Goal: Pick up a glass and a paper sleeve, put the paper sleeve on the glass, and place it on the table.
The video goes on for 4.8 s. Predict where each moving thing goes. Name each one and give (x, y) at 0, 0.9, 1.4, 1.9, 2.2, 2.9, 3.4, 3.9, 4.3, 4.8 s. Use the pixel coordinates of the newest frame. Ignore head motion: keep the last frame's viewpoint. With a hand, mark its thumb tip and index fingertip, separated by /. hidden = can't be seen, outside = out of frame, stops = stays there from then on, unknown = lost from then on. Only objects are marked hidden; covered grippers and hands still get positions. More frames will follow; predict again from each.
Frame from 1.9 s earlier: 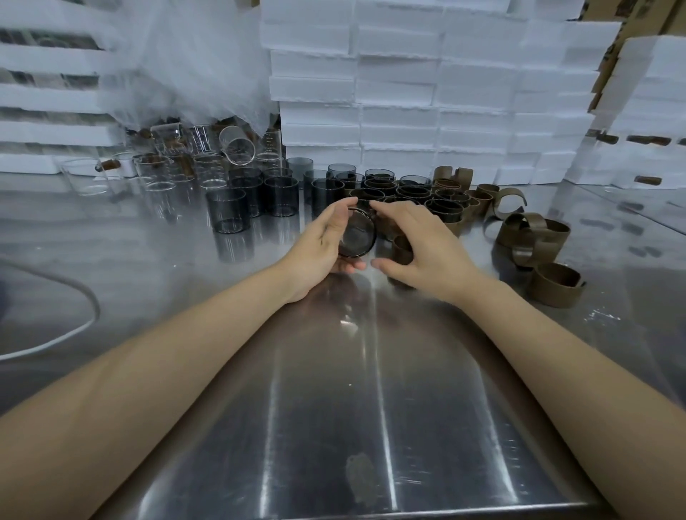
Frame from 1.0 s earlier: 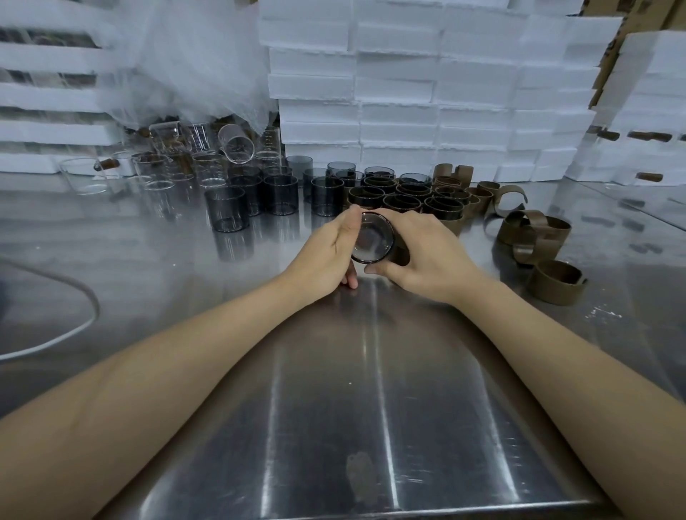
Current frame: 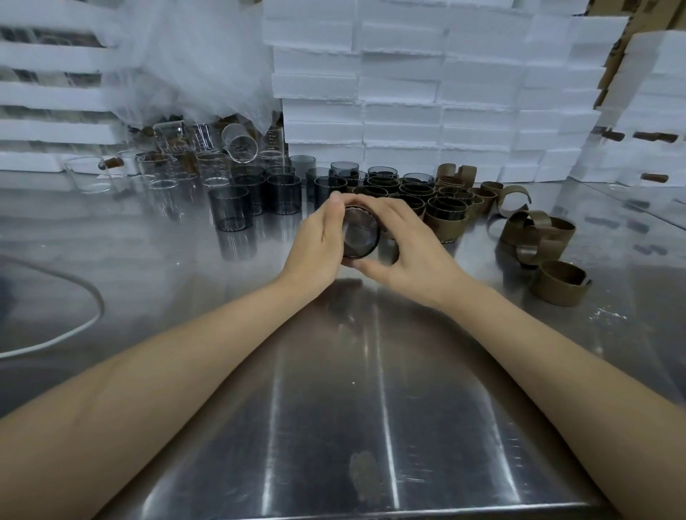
smoky gray glass: (359, 231) (369, 231) (376, 226) (376, 228) (343, 215) (365, 218) (391, 221) (374, 227) (381, 225) (359, 230)
left hand: (336, 193)/(365, 199) (391, 240)/(345, 181) (397, 221)/(386, 209) (393, 215)/(404, 241) (346, 197)/(370, 209) (358, 195)/(354, 214) (398, 233)/(400, 199) (393, 223)/(373, 195) (406, 241)/(367, 177) (375, 204)/(361, 189)
right hand: (354, 259)/(356, 197) (367, 263)/(368, 223) (382, 263)/(380, 200) (406, 253)/(382, 243) (370, 262)/(356, 196) (364, 266)/(360, 227) (376, 237)/(384, 224) (357, 266)/(386, 234) (380, 251)/(363, 230) (415, 233)/(391, 237)

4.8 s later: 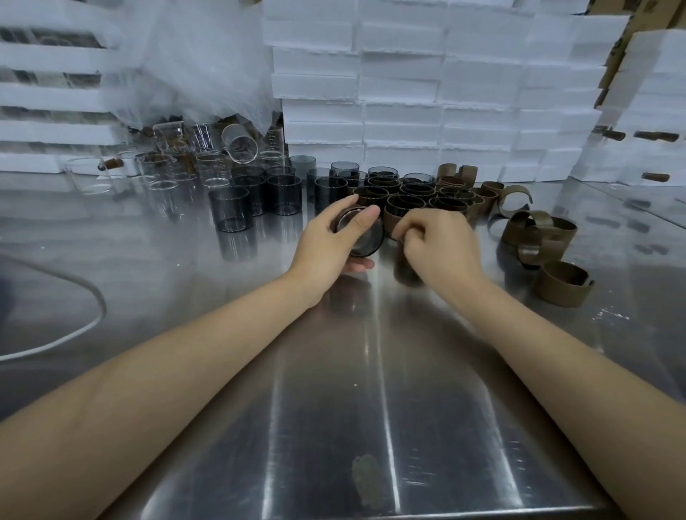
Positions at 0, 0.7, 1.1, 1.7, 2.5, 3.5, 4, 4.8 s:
smoky gray glass: (360, 231) (360, 228) (365, 229) (381, 234) (381, 237) (387, 222) (389, 220) (367, 223)
brown paper sleeve: (406, 254) (404, 258) (400, 215) (388, 217) (382, 220) (385, 213) (387, 215) (366, 224)
left hand: (376, 204)/(362, 190) (356, 219)/(355, 200) (365, 220)/(360, 202) (383, 235)/(386, 209) (372, 240)/(385, 214) (369, 197)/(387, 220) (365, 197)/(377, 220) (372, 254)/(360, 201)
right hand: (416, 233)/(393, 238) (405, 244)/(405, 244) (414, 211)/(430, 235) (401, 218)/(430, 241) (399, 217)/(421, 236) (409, 194)/(378, 212) (416, 191)/(383, 209) (388, 254)/(387, 204)

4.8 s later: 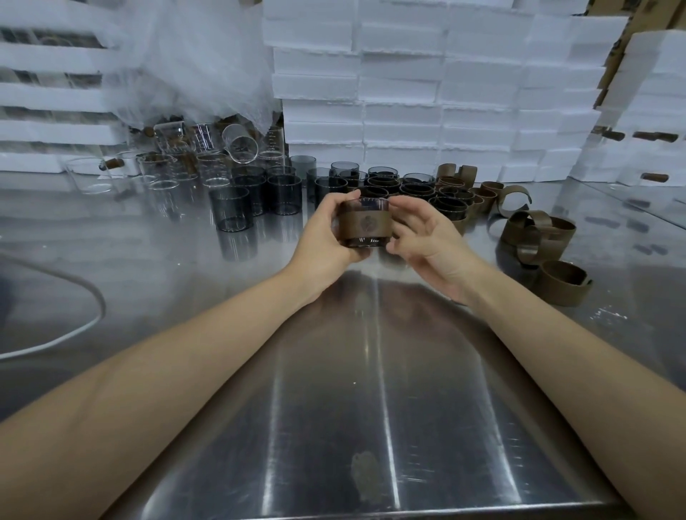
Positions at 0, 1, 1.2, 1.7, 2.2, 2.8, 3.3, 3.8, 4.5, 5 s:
smoky gray glass: (366, 222) (373, 236) (368, 233) (384, 220) (400, 203) stops
brown paper sleeve: (366, 224) (373, 247) (368, 242) (384, 228) (406, 217) stops
smoky gray glass: (230, 208) (230, 208) (230, 208) (230, 208) (227, 206) (370, 246) (391, 230) (392, 231) (375, 253) (371, 242)
left hand: (372, 253)/(359, 201) (370, 259)/(364, 208) (354, 246)/(344, 218) (358, 251)/(368, 232) (264, 228)/(248, 187) (373, 242)/(360, 235) (395, 245)/(386, 208) (376, 239)/(376, 206) (382, 224)/(379, 227) (396, 252)/(379, 223)
right hand: (387, 253)/(386, 204) (406, 252)/(388, 218) (403, 238)/(378, 221) (382, 266)/(358, 228) (383, 259)/(374, 235) (384, 262)/(380, 228) (375, 261)/(392, 213) (367, 264)/(380, 210) (379, 259)/(358, 218) (376, 267)/(360, 213)

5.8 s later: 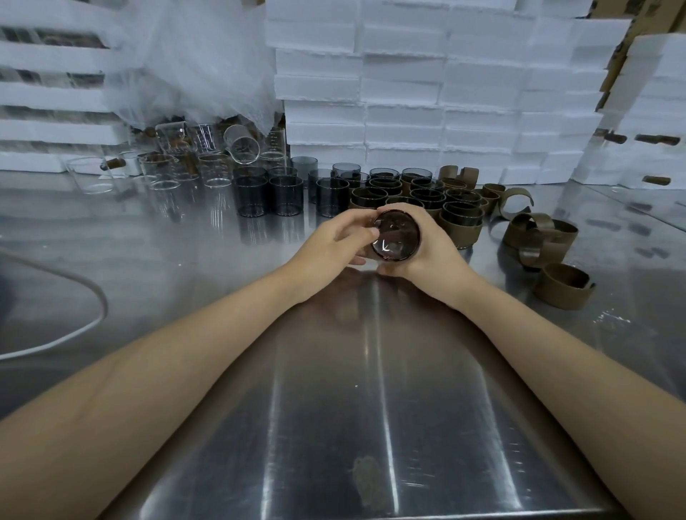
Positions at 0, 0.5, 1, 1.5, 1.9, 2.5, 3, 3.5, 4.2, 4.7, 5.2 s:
smoky gray glass: (393, 236) (386, 224) (377, 243) (374, 248) (371, 248) (378, 239) (375, 241) (390, 233) (381, 236) (385, 240) (355, 216)
left hand: (373, 230)/(385, 214) (396, 237)/(379, 190) (388, 237)/(388, 215) (402, 265)/(394, 218) (378, 218)/(392, 223) (394, 238)/(393, 218) (360, 205)/(387, 215) (377, 231)/(392, 206) (377, 207)/(386, 209) (401, 235)/(392, 219) (363, 198)/(377, 218)
right hand: (378, 272)/(378, 212) (389, 213)/(376, 214) (387, 217)/(351, 246) (385, 224)/(352, 244) (383, 223)/(350, 252) (393, 212)/(357, 258) (390, 212)/(354, 258) (382, 226)/(363, 235) (365, 278)/(378, 250) (377, 273)/(369, 235) (394, 247)/(388, 251)

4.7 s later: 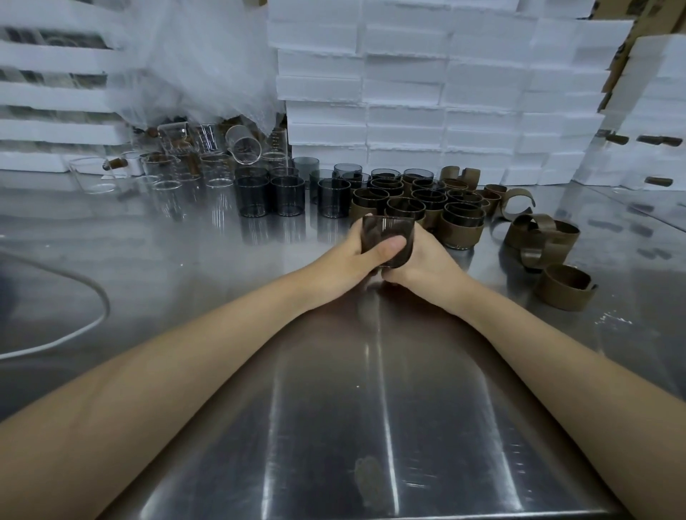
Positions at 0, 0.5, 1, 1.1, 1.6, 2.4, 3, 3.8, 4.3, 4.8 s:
smoky gray glass: (387, 240) (357, 216) (377, 233) (379, 231) (382, 222) (378, 234) (369, 232) (366, 229) (367, 230) (380, 234)
brown paper sleeve: (542, 250) (542, 250) (542, 250) (542, 250) (542, 250) (542, 250) (542, 250) (542, 231) (415, 256) (409, 208)
left hand: (403, 236)/(393, 219) (364, 199)/(379, 219) (386, 223)/(382, 230) (383, 220)/(383, 220) (360, 205)/(378, 206) (401, 225)/(402, 225) (389, 220)/(391, 224) (378, 211)/(368, 192) (375, 213)/(371, 202) (380, 220)/(382, 204)
right hand: (378, 274)/(371, 236) (395, 248)/(389, 251) (364, 264)/(403, 177) (360, 264)/(401, 182) (361, 249)/(386, 214) (363, 268)/(392, 230) (405, 244)/(387, 239) (489, 239)/(487, 235) (420, 235)/(413, 247) (424, 203)/(444, 230)

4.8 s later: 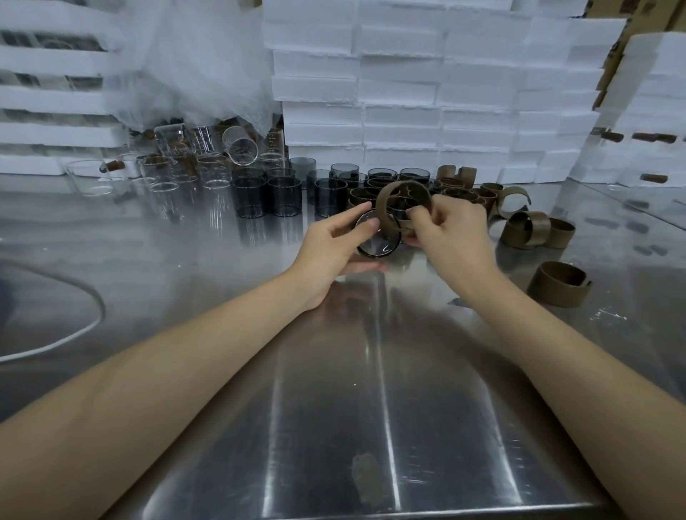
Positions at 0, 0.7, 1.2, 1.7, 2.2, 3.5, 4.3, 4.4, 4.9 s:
smoky gray glass: (376, 233) (383, 236) (389, 234) (391, 219) (388, 222) (379, 231) (405, 237) (404, 236) (412, 224)
brown paper sleeve: (403, 207) (387, 222) (392, 220) (390, 213) (388, 221) (380, 232) (400, 246) (398, 244) (403, 231)
left hand: (376, 219)/(378, 203) (380, 246)/(395, 219) (384, 241)/(388, 213) (380, 207)/(391, 221) (366, 200)/(378, 225) (377, 256)/(359, 223) (331, 241)/(315, 215) (331, 237)/(314, 209) (330, 222)/(322, 206)
right hand: (420, 202)/(439, 228) (403, 226)/(428, 244) (399, 220)/(417, 227) (408, 198)/(378, 211) (415, 191)/(379, 208) (379, 258)/(403, 220) (398, 233)/(413, 225) (397, 230)/(417, 214) (416, 240)/(405, 236)

